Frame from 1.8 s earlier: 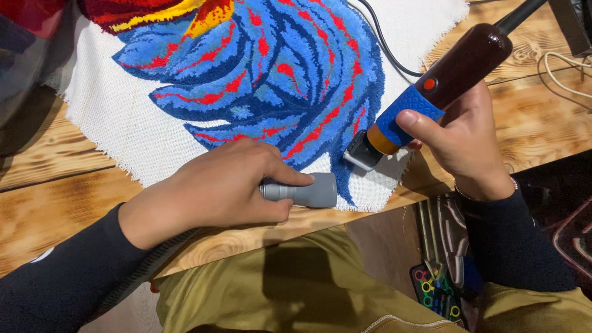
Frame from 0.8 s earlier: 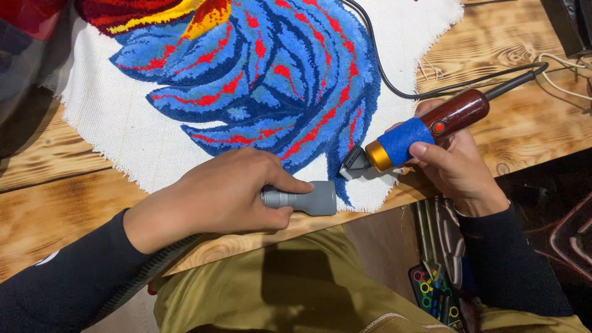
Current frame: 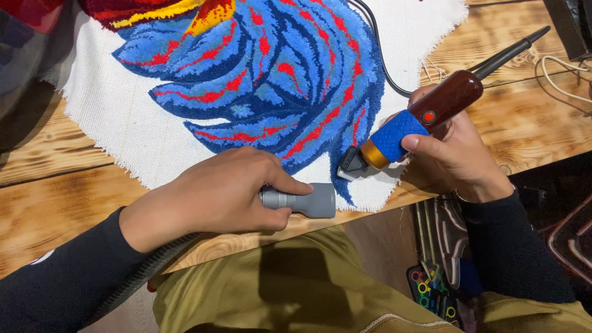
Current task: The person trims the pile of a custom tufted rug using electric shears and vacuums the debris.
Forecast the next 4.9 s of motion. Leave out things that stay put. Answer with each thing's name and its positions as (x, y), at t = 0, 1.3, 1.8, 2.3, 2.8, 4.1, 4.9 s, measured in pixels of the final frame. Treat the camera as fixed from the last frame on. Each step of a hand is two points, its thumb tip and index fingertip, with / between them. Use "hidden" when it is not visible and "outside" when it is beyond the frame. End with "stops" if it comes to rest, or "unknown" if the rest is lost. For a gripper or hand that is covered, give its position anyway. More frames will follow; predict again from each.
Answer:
maroon and blue electric shears: (413, 125) (391, 129) (394, 130) (392, 136) (430, 108) (369, 127) (372, 133)
grey vacuum hose with nozzle: (300, 201) (295, 202) (296, 202) (297, 204) (318, 206) (296, 211) (295, 212)
left hand: (281, 218)/(309, 190) (274, 221)/(304, 193) (277, 221)/(305, 193) (276, 221)/(306, 194) (300, 228)/(327, 197) (278, 229)/(306, 202) (275, 233)/(303, 203)
right hand: (404, 141)/(413, 107) (386, 157)/(382, 111) (388, 157)/(387, 114) (389, 160)/(384, 114) (432, 114)/(433, 81) (358, 152)/(360, 115) (365, 165)/(365, 127)

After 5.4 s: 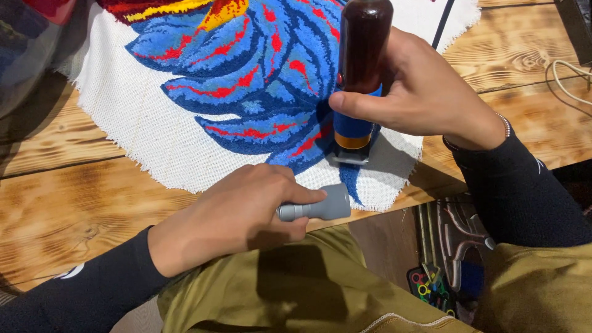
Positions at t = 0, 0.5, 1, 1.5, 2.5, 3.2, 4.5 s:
maroon and blue electric shears: (359, 85) (321, 109) (310, 120) (305, 129) (300, 156) (297, 157) (515, 69)
grey vacuum hose with nozzle: (314, 206) (305, 214) (305, 214) (305, 214) (305, 216) (304, 216) (331, 190)
left hand: (309, 232)/(321, 201) (288, 243)/(313, 209) (288, 242)/(312, 207) (288, 242)/(311, 206) (287, 241)/(311, 211) (287, 240)/(309, 210) (319, 209)/(334, 177)
right hand: (337, 107)/(348, 74) (297, 134)/(294, 83) (288, 145)/(294, 92) (286, 156)/(294, 115) (284, 188)/(282, 146) (283, 193)/(279, 150) (555, 62)/(516, 72)

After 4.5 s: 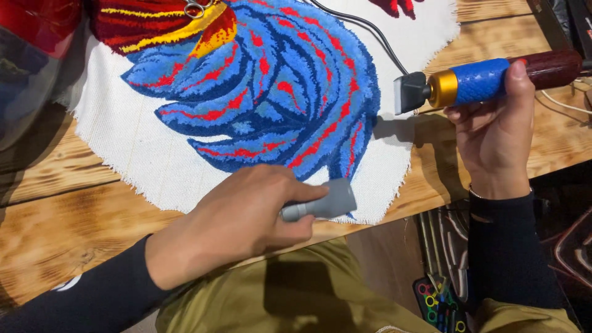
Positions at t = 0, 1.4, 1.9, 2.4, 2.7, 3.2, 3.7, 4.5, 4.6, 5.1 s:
maroon and blue electric shears: (486, 80) (490, 84) (478, 88) (465, 94) (450, 118) (449, 103) (459, 94) (428, 36) stops
grey vacuum hose with nozzle: (319, 203) (311, 182) (308, 187) (309, 200) (309, 202) (310, 211) (309, 211) (291, 226) (305, 172) (332, 149)
left hand: (308, 223)/(322, 190) (300, 200)/(316, 170) (297, 204)/(318, 176) (288, 219)/(316, 193) (286, 224)/(316, 197) (292, 240)/(325, 197) (289, 240)/(322, 200) (259, 248)/(295, 222) (279, 199)/(310, 165) (315, 177)/(338, 141)
right hand: (520, 71)/(488, 82) (528, 79)/(484, 79) (516, 81)/(476, 82) (490, 90)/(462, 84) (482, 98)/(447, 100) (450, 57)/(439, 79) (415, 108)/(443, 86) (427, 208)/(402, 193) (421, 214)/(395, 199) (396, 193)/(392, 183)

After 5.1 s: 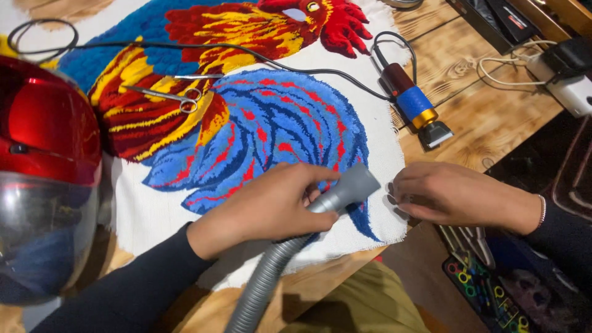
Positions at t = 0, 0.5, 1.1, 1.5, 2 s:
grey vacuum hose with nozzle: (340, 194) (393, 173) (400, 247) (379, 218) (353, 219)
left hand: (332, 222)/(344, 185) (384, 141)/(364, 126) (353, 161)/(359, 128) (351, 159)/(358, 129) (350, 145)/(362, 126)
right hand: (406, 219)/(400, 210) (412, 166)/(383, 177) (411, 241)/(396, 254) (390, 203)/(379, 222) (357, 213)/(361, 238)

